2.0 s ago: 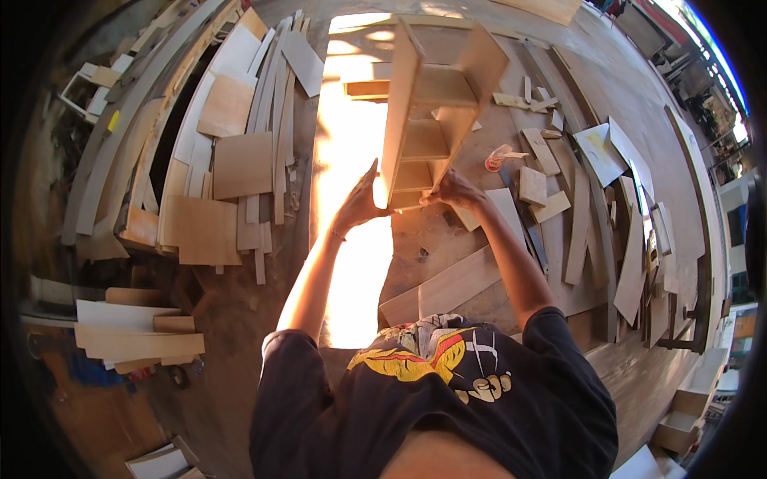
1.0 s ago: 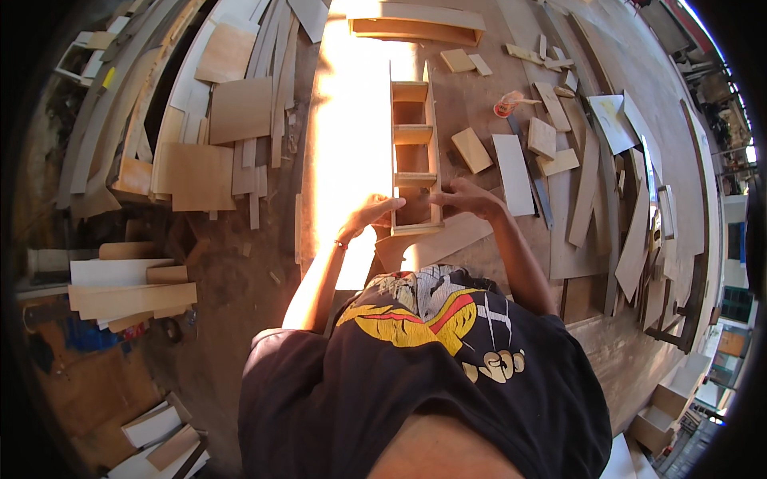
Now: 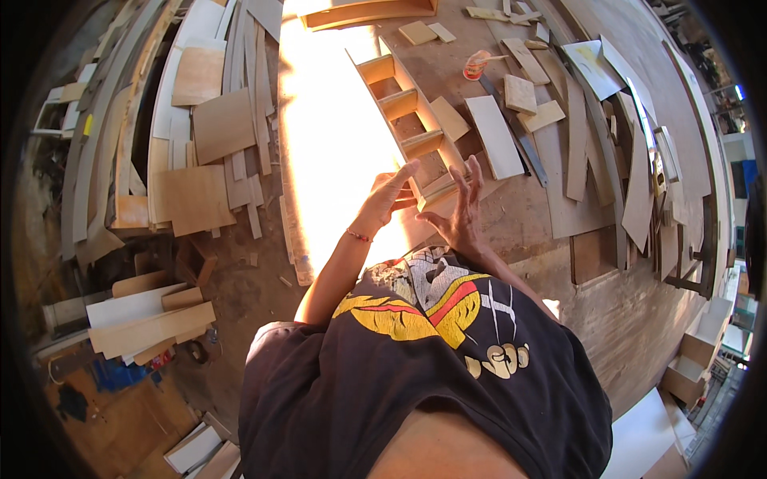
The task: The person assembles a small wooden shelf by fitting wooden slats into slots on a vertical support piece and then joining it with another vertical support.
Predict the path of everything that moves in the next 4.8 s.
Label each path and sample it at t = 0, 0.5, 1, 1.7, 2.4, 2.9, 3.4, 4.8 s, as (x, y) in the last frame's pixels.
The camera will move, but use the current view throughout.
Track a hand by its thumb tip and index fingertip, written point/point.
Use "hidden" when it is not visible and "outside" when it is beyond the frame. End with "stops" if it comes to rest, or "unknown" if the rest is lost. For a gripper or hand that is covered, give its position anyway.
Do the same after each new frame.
wooden panel with three shelf dividers: (386, 120) (388, 120) (390, 119) (387, 124) (383, 131) (385, 138) (387, 147) (385, 132)
long plain wooden side panel: (424, 108) (428, 107) (429, 108) (424, 113) (421, 121) (421, 125) (426, 133) (425, 126)
small rectangular wooden slat: (441, 193) (447, 193) (451, 192) (441, 200) (431, 205) (436, 214) stops
left hand: (414, 162)/(415, 177) (422, 163)/(424, 178) (420, 164)/(421, 179) (416, 174)/(416, 187) (390, 145)/(372, 156) (364, 63)/(344, 79) (352, 63)/(356, 75) (426, 232)/(413, 180)
right hand: (421, 218)/(451, 168) (425, 209)/(472, 165) (425, 211)/(480, 170) (432, 210)/(477, 169) (438, 119)/(427, 132) (404, 40)/(400, 50) (386, 37)/(375, 56) (456, 217)/(451, 166)

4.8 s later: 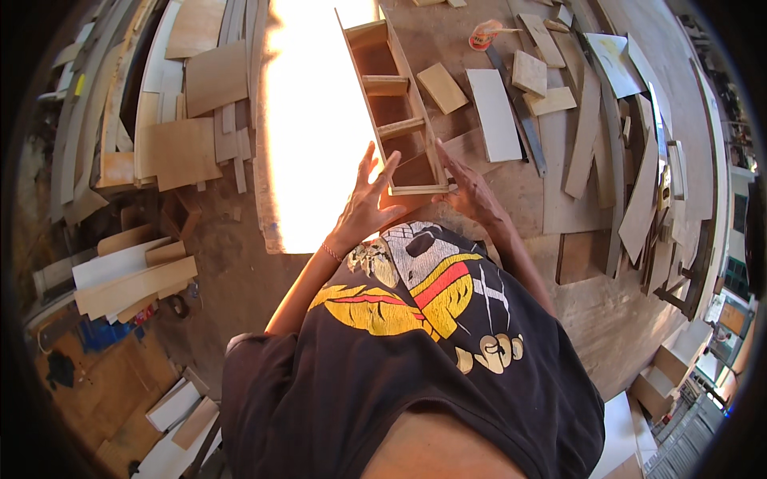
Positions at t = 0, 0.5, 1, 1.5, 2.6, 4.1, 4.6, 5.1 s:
wooden panel with three shelf dividers: (368, 96) (366, 93) (365, 92) (365, 91) (358, 73) (368, 115) stops
long plain wooden side panel: (415, 93) (412, 88) (413, 88) (412, 87) (406, 78) stops
left hand: (403, 209)/(393, 152) (401, 197)/(400, 162) (400, 198)/(401, 161) (389, 187)/(363, 144) (386, 87)/(386, 86) (388, 85)/(387, 85) (395, 83)/(387, 77) (389, 85)/(385, 74)
right hand: (439, 195)/(438, 141) (439, 190)/(432, 136) (436, 189)/(432, 136) (444, 176)/(457, 115) (412, 101)/(417, 72) stops

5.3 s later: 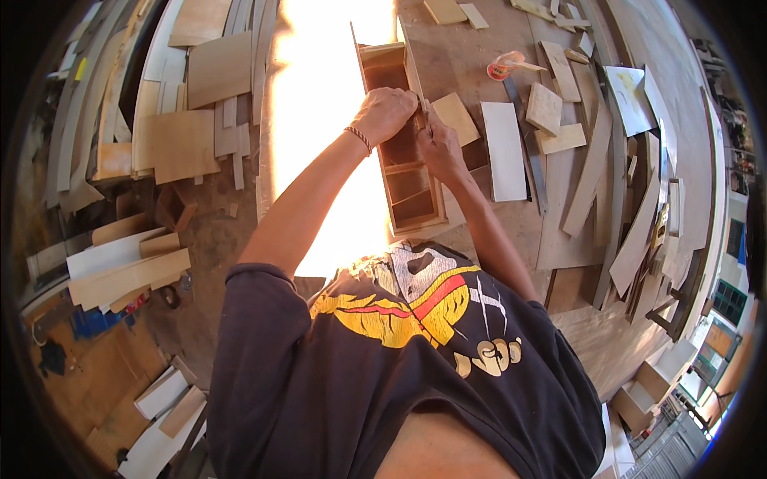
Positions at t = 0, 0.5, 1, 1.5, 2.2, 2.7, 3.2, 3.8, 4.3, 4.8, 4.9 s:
wooden panel with three shelf dividers: (379, 146) (380, 147) (378, 146) (380, 146) (374, 119) stops
left hand: (400, 112)/(399, 107) (403, 105)/(400, 108) (401, 106)/(402, 106) (405, 108)/(402, 99) (368, 139)/(368, 127) (378, 138)/(369, 126) (382, 207)/(356, 163) (406, 231)/(401, 189) (349, 76)/(346, 73) (364, 71)/(358, 67) (366, 70)/(358, 69)
right hand: (424, 131)/(427, 103) (424, 132)/(428, 104) (424, 132)/(427, 104) (421, 129)/(428, 102) (447, 131)/(433, 112) (446, 132)/(428, 115) (465, 191)/(465, 152) (438, 230)/(452, 168) (455, 65)/(434, 57) (428, 58)/(414, 54) (427, 57)/(417, 53)

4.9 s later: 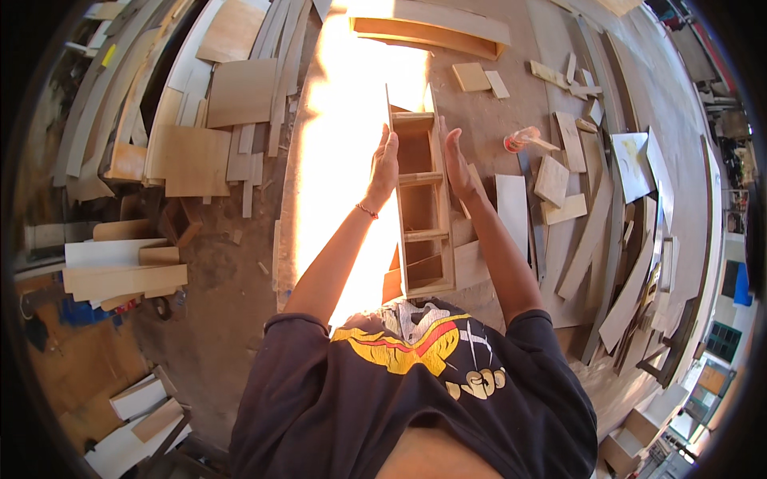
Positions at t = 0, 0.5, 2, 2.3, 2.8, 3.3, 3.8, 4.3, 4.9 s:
wooden panel with three shelf dividers: (400, 187) (399, 187) (406, 201) (417, 230) (437, 274) (447, 280) (424, 216) (416, 184) (391, 98)
long plain wooden side panel: (443, 184) (442, 184) (480, 173) (493, 187) (505, 210) (506, 223) (479, 170) (484, 143) (466, 77)
small rectangular wooden slat: (429, 286) (430, 286) (434, 305) (442, 320) (475, 333) (487, 335) (455, 285) (439, 261) (409, 183)
left hand: (394, 133)/(385, 128) (402, 154)/(397, 145) (424, 205)/(369, 108) (441, 231)/(360, 138) (450, 263)/(367, 197) (458, 277)/(368, 232) (433, 268)/(364, 234) (403, 239)/(360, 193) (387, 174)/(369, 127)
right hand: (453, 130)/(442, 120) (429, 152)/(428, 152) (468, 193)/(485, 95) (487, 214)/(480, 122) (498, 244)/(478, 158) (495, 249)/(469, 159) (475, 226)/(459, 184) (466, 215)/(457, 155) (425, 121)/(441, 65)

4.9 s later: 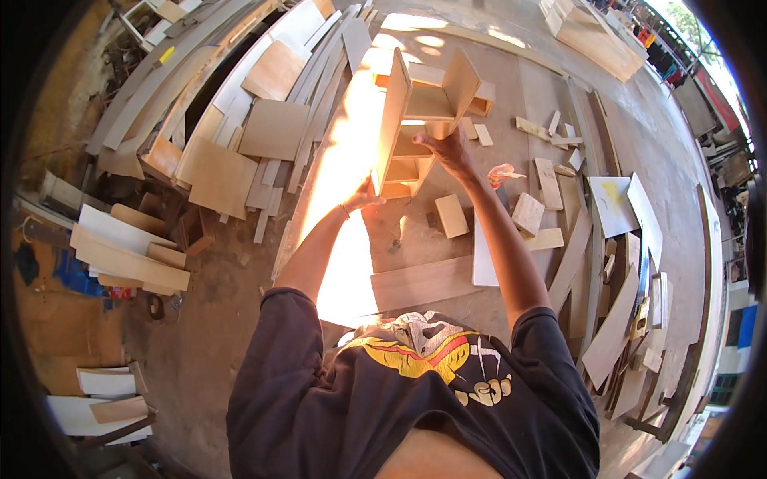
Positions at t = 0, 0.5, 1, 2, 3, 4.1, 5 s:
wooden panel with three shelf dividers: (391, 129) (386, 125) (394, 125) (342, 148) (354, 141) (391, 135) (340, 157)
long plain wooden side panel: (448, 120) (441, 112) (451, 112) (446, 114) (458, 169) (446, 179) (446, 179)
small rectangular wooden slat: (397, 189) (394, 187) (405, 186) (399, 190) (402, 188) (401, 193) (411, 228)
left hand: (385, 202)/(376, 164) (388, 201)/(372, 159) (395, 203)/(375, 161) (391, 208)/(378, 179) (392, 202)/(379, 180) (396, 214)/(379, 181) (371, 257)/(383, 229)
right hand: (409, 139)/(426, 106) (406, 120)/(420, 95) (412, 117)/(424, 91) (434, 112)/(440, 95) (439, 138)/(460, 124) (409, 203)/(406, 175) (412, 250)/(433, 212)

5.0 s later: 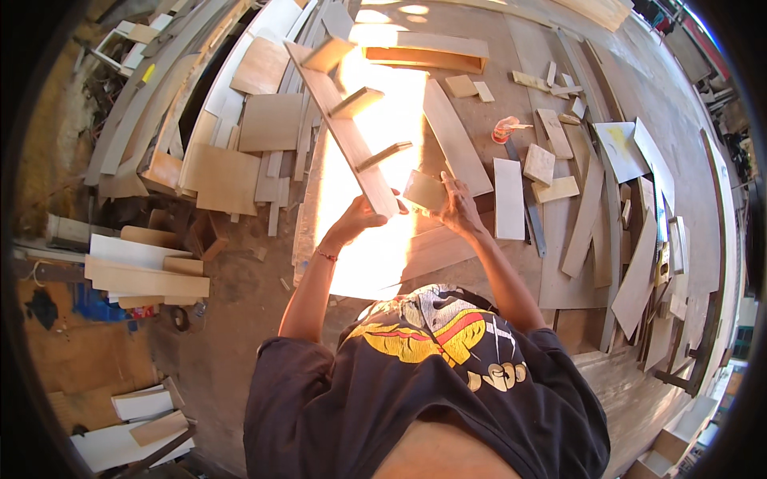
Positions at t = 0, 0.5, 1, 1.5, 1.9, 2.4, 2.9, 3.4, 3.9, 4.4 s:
wooden panel with three shelf dividers: (344, 128) (367, 160) (411, 167) (387, 173) (388, 173) (386, 167) (373, 168) (366, 164) stops
long plain wooden side panel: (455, 138) (455, 138) (455, 138) (455, 138) (455, 138) (405, 151) (397, 158) (396, 155) (394, 157) (387, 157)
left hand: (390, 223)/(398, 194) (366, 253)/(407, 233) (374, 256)/(409, 250) (377, 186)/(380, 178) (375, 190)/(371, 188) (371, 176)/(373, 172) (362, 178)/(366, 175) (355, 177)/(358, 173) stops
right hand: (429, 214)/(446, 173) (432, 195)/(447, 180) (423, 185)/(415, 176) (407, 184)/(404, 182) (448, 165)/(469, 143) (420, 185)/(417, 167) (410, 206)/(410, 182) (406, 215)/(407, 182) (409, 216)/(408, 183) (405, 209)/(402, 178)

